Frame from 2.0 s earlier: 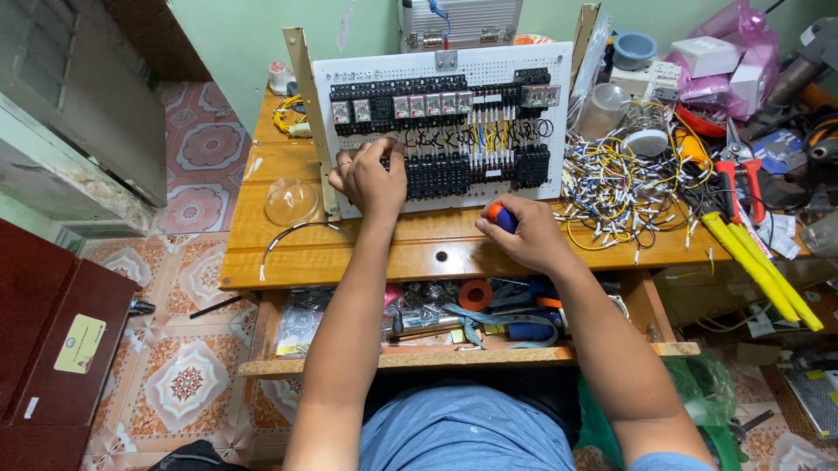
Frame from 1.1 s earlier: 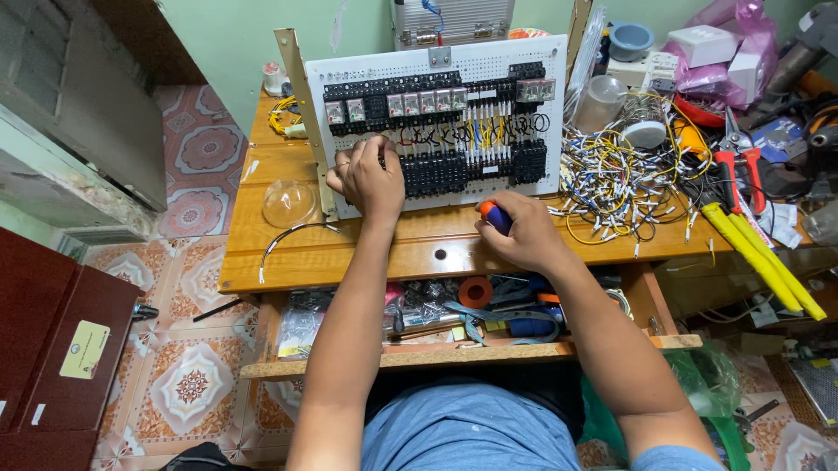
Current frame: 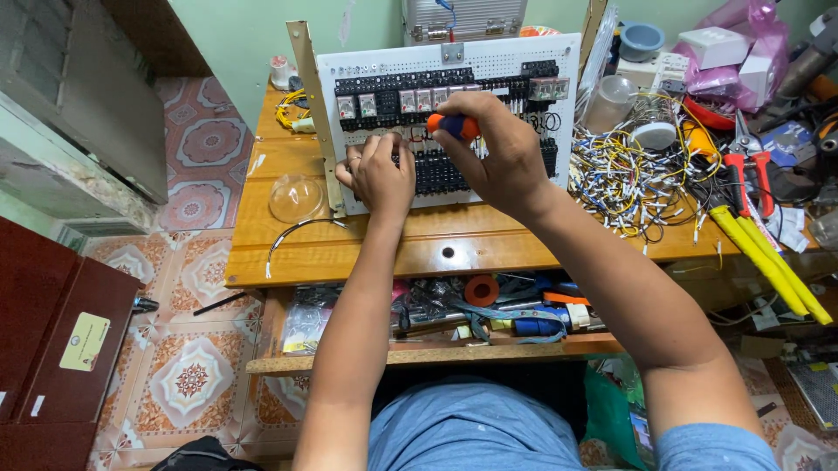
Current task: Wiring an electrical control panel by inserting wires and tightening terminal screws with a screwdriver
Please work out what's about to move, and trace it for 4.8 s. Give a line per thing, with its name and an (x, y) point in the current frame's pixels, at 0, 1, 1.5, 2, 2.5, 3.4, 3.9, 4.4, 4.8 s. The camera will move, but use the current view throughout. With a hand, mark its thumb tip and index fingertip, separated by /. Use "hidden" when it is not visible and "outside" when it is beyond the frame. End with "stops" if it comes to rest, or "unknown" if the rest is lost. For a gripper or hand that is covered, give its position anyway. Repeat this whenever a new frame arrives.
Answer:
right hand: (439, 132)/(443, 107) (399, 145)/(391, 142) (409, 127)/(387, 121) (396, 123)/(397, 107) (396, 119)/(405, 108) (397, 124)/(406, 117) (406, 135)/(400, 129) (396, 119)/(389, 106) (381, 128)/(394, 91)

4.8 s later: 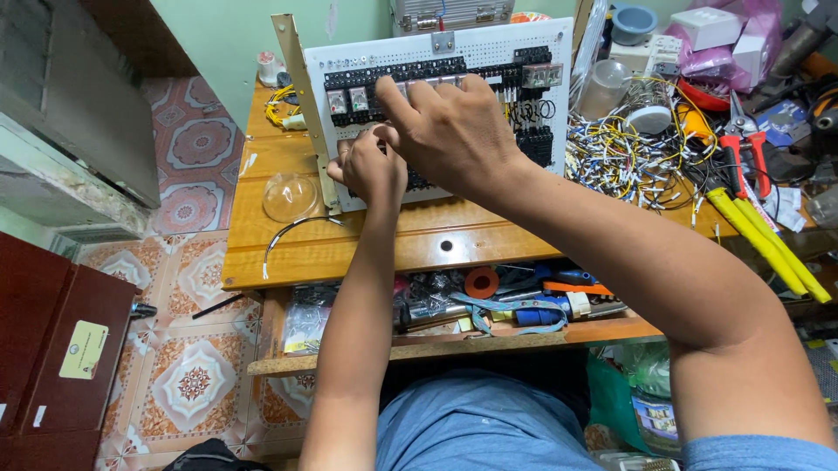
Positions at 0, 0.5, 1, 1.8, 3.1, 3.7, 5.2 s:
orange and blue screwdriver: hidden hidden hidden (436, 121) (499, 160) stops
left hand: (387, 134)/(396, 140) (386, 134)/(399, 146) (385, 133)/(396, 150) (379, 135)/(394, 130) (404, 143)/(399, 133) stops
right hand: (378, 122)/(390, 83) (393, 110)/(377, 89) (386, 111)/(384, 98) (440, 110)/(457, 100) (521, 140)/(523, 140) stops

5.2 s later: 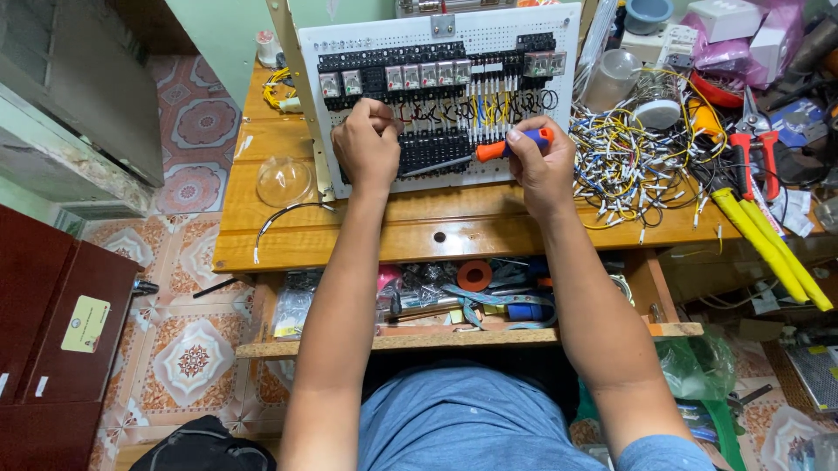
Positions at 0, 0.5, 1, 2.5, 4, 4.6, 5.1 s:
orange and blue screwdriver: (488, 152) (488, 153) (488, 153) (486, 154) (476, 159) (464, 156) (424, 158)
left hand: (394, 123)/(390, 118) (399, 123)/(387, 123) (391, 127)/(382, 126) (388, 125)/(380, 120) (389, 129)/(380, 125) (377, 133)/(380, 123) (385, 126)/(383, 125)
right hand: (509, 133)/(513, 134) (509, 133)/(512, 134) (508, 134)/(511, 135) (505, 137)/(511, 141) (497, 143)/(504, 145) (482, 155)/(493, 151) (422, 166)/(430, 160)

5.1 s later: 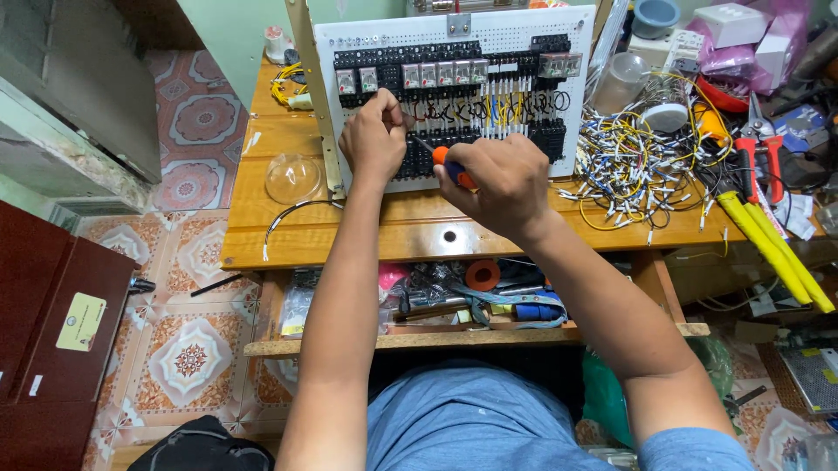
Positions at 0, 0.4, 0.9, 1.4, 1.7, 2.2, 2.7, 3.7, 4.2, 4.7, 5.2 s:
orange and blue screwdriver: (443, 156) (423, 152) (420, 147) (420, 152) (417, 167) (422, 177) (495, 143) (543, 147) stops
right hand: (440, 164)/(449, 158) (422, 174)/(415, 161) (411, 166)/(416, 155) (421, 172)/(399, 158) (411, 180)/(397, 171) (409, 182)/(389, 175) (508, 153)/(509, 160) (562, 151)/(569, 161) stops

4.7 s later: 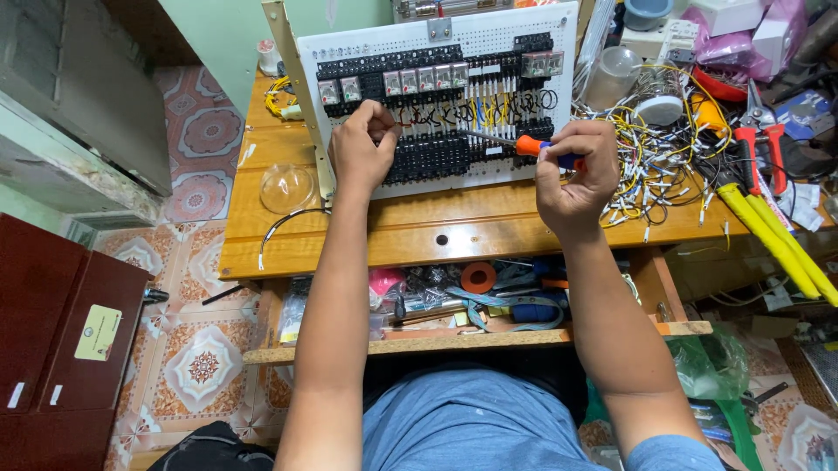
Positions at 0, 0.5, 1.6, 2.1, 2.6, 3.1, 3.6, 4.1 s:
orange and blue screwdriver: (526, 147) (522, 148) (433, 159) (423, 157) (413, 155) (409, 157) hidden hidden
right hand: (547, 147)/(553, 160) (541, 150)/(549, 163) (443, 168)/(438, 181) (421, 173)/(411, 170) (408, 166)/(405, 160) (397, 186)/(399, 163) (406, 176)/(380, 147) (395, 183)/(392, 171)

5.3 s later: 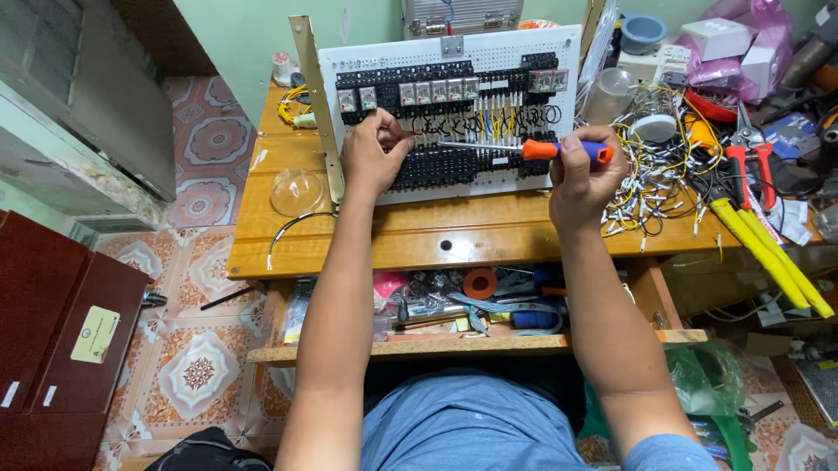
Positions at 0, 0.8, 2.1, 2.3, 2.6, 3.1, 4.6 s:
orange and blue screwdriver: (536, 150) (532, 157) (524, 164) (524, 165) (521, 167) (517, 169) (509, 174)
right hand: (567, 137)/(568, 142) (561, 139)/(561, 145) (549, 143)/(550, 152) (548, 145)/(549, 152) (544, 146)/(546, 153) (542, 148)/(544, 155) (530, 154)/(533, 158)

